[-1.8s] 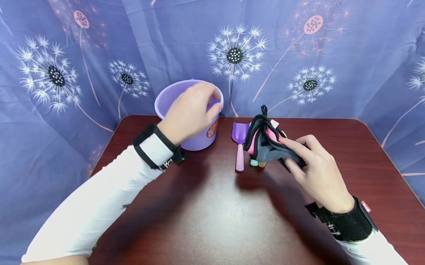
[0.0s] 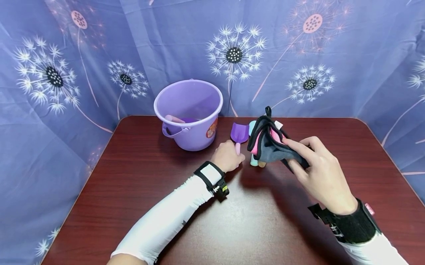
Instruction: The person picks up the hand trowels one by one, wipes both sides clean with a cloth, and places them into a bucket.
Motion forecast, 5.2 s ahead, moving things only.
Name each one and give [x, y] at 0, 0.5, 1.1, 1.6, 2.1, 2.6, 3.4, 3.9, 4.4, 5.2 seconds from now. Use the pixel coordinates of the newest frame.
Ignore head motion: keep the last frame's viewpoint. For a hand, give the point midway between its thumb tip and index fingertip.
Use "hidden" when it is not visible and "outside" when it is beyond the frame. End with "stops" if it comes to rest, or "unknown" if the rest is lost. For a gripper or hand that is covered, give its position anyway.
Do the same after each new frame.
purple trowel with pink handle: [238, 144] [238, 137] [241, 132] [236, 141] [230, 150] [232, 156] [233, 151] [234, 150] [232, 154] [230, 148]
pink and gray cloth with black trim: [270, 142] [271, 141] [273, 136] [263, 142] [250, 147] [251, 149] [268, 133] [264, 134] [254, 139] [255, 137]
left hand: [240, 154] [238, 148] [236, 145] [227, 153] [221, 162] [224, 167] [224, 165] [224, 166] [226, 166] [224, 161]
right hand: [290, 149] [291, 148] [294, 145] [283, 144] [266, 143] [265, 143] [285, 135] [278, 141] [267, 147] [268, 146]

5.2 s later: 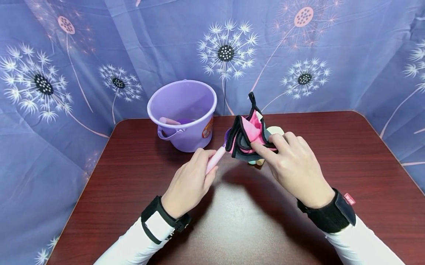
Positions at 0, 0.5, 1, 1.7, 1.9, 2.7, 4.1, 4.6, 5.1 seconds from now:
purple trowel with pink handle: [224, 148] [225, 147] [228, 150] [227, 155] [226, 155] [231, 154] [230, 153] [223, 159] [216, 166]
pink and gray cloth with black trim: [249, 136] [260, 131] [266, 127] [247, 138] [246, 138] [256, 132] [251, 135] [243, 140] [237, 146]
left hand: [219, 161] [218, 162] [221, 165] [223, 167] [222, 167] [224, 169] [224, 168] [223, 167] [219, 170]
right hand: [262, 144] [275, 137] [279, 137] [259, 147] [260, 145] [272, 137] [259, 148] [252, 155] [249, 157]

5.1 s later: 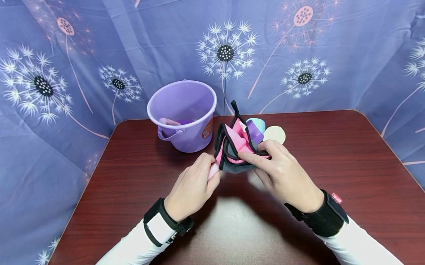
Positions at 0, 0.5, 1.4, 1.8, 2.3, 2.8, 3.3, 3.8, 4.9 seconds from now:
purple trowel with pink handle: [216, 166] [226, 158] [231, 154] [231, 154] [231, 154] [225, 160] [214, 163] [226, 147] [234, 154]
pink and gray cloth with black trim: [237, 146] [245, 140] [265, 126] [265, 125] [252, 134] [244, 140] [238, 144] [237, 147] [263, 128]
right hand: [249, 157] [257, 150] [281, 134] [279, 135] [262, 147] [256, 154] [258, 152] [253, 155] [278, 135]

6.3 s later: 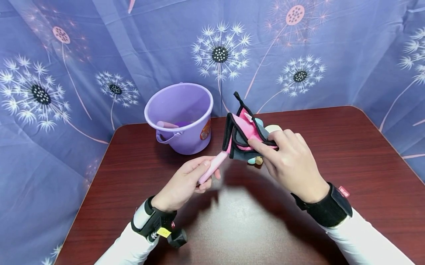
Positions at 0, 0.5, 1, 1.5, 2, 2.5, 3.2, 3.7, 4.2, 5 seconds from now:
purple trowel with pink handle: [226, 152] [225, 146] [226, 145] [231, 150] [234, 153] [233, 156] [235, 157] [234, 155] [232, 152] [230, 150]
pink and gray cloth with black trim: [246, 135] [248, 131] [262, 122] [268, 119] [260, 123] [248, 134] [253, 129] [261, 122] [262, 121] [250, 130]
left hand: [219, 163] [214, 166] [215, 166] [220, 165] [222, 170] [222, 169] [224, 171] [222, 170] [220, 166] [220, 165]
right hand: [259, 144] [264, 140] [274, 131] [276, 128] [272, 133] [261, 144] [267, 139] [272, 131] [271, 132] [264, 141]

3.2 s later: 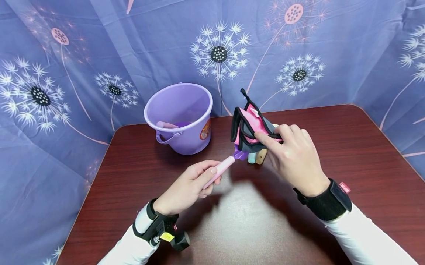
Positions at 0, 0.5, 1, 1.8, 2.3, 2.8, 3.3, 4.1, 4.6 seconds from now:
purple trowel with pink handle: [234, 157] [234, 154] [231, 152] [230, 150] [228, 152] [228, 153] [231, 151] [234, 153] [229, 148]
pink and gray cloth with black trim: [252, 129] [260, 121] [261, 120] [249, 130] [244, 134] [243, 135] [256, 126] [268, 117] [261, 120]
right hand: [266, 138] [272, 130] [270, 131] [263, 140] [260, 145] [259, 145] [270, 135] [273, 128] [269, 133]

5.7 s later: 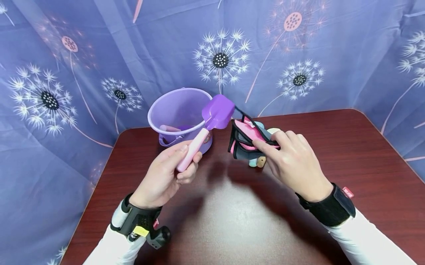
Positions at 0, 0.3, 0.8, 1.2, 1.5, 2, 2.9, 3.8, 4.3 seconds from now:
purple trowel with pink handle: [207, 128] [194, 117] [178, 104] [172, 110] [176, 119] [180, 123] [181, 126] hidden hidden
pink and gray cloth with black trim: [250, 139] [250, 142] [250, 144] [250, 144] [249, 144] [250, 144] [251, 144] [261, 131] [274, 122]
left hand: [195, 153] [185, 136] [174, 113] [166, 114] [167, 118] [173, 117] [182, 125] [206, 124] [231, 148]
right hand: [264, 145] [261, 147] [262, 148] [262, 148] [262, 148] [262, 148] [264, 148] [277, 136] [289, 128]

